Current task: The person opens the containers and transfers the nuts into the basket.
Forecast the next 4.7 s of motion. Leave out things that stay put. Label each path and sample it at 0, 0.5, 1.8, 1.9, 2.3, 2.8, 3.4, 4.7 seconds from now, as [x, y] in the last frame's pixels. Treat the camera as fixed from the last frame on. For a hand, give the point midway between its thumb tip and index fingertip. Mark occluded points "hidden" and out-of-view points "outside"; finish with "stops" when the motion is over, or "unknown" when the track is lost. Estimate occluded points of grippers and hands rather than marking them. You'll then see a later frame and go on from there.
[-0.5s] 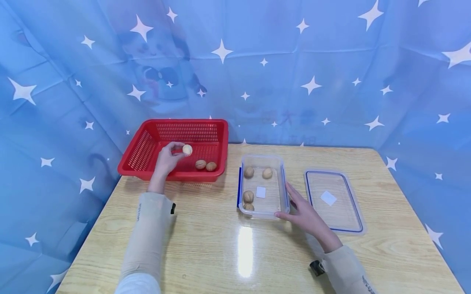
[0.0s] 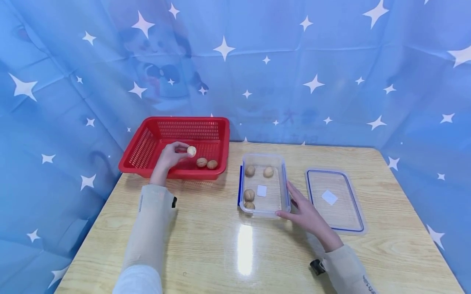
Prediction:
left hand: [195, 150] [196, 153] [199, 142] [199, 141] [201, 139] [205, 138] [219, 145] [267, 168]

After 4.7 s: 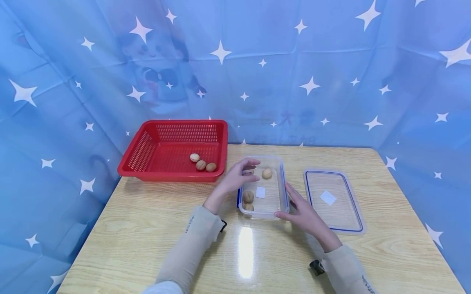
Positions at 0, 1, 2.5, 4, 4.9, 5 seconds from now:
light brown walnut: [267, 174] [272, 173] [276, 183] [275, 170] [255, 153] [251, 152]
left hand: [265, 170] [277, 173] [284, 183] [283, 170] [262, 153] [258, 151]

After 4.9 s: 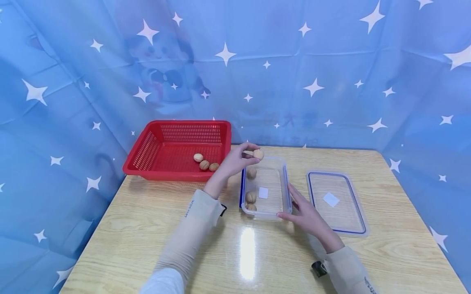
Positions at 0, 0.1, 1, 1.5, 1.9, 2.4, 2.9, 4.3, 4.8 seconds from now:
light brown walnut: [258, 154] [255, 152] [220, 145] [206, 147] [200, 149] [195, 150] [194, 153] [193, 163] [193, 163]
left hand: [265, 153] [261, 152] [226, 144] [212, 146] [205, 148] [201, 149] [198, 152] stops

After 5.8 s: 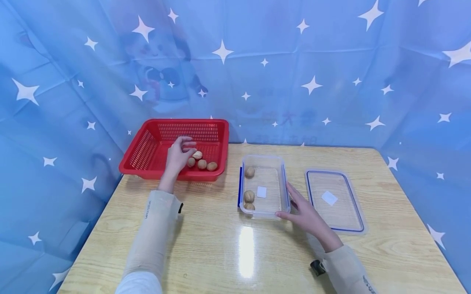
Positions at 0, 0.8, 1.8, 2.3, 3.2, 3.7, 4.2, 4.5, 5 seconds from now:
left hand: [199, 143] [221, 151] [240, 171] [249, 182] [265, 192] [277, 199] [275, 203] [276, 206] [281, 210]

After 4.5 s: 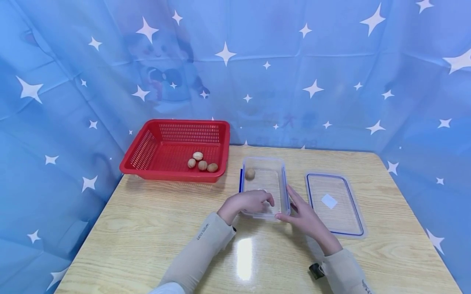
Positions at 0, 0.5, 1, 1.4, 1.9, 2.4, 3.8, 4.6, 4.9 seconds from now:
brown walnut: hidden hidden [278, 210] [279, 210] [279, 210] [279, 207] [267, 176] [248, 160] [236, 153]
left hand: [276, 208] [281, 212] [285, 211] [285, 212] [284, 211] [286, 208] [273, 176] [253, 158] [241, 151]

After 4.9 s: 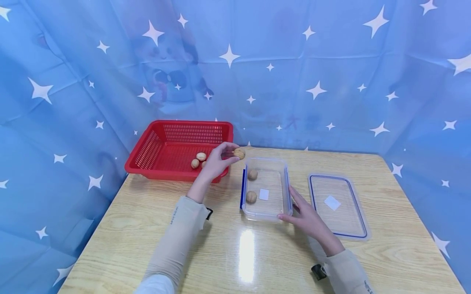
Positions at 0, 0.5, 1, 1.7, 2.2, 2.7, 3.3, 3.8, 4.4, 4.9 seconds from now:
brown walnut: [239, 154] [218, 146] [196, 144] [189, 146] [191, 149] [192, 152] hidden hidden [169, 142] [169, 142]
left hand: [244, 152] [222, 145] [200, 143] [193, 144] [194, 148] [199, 153] [195, 147] [197, 145] [206, 146] [215, 149]

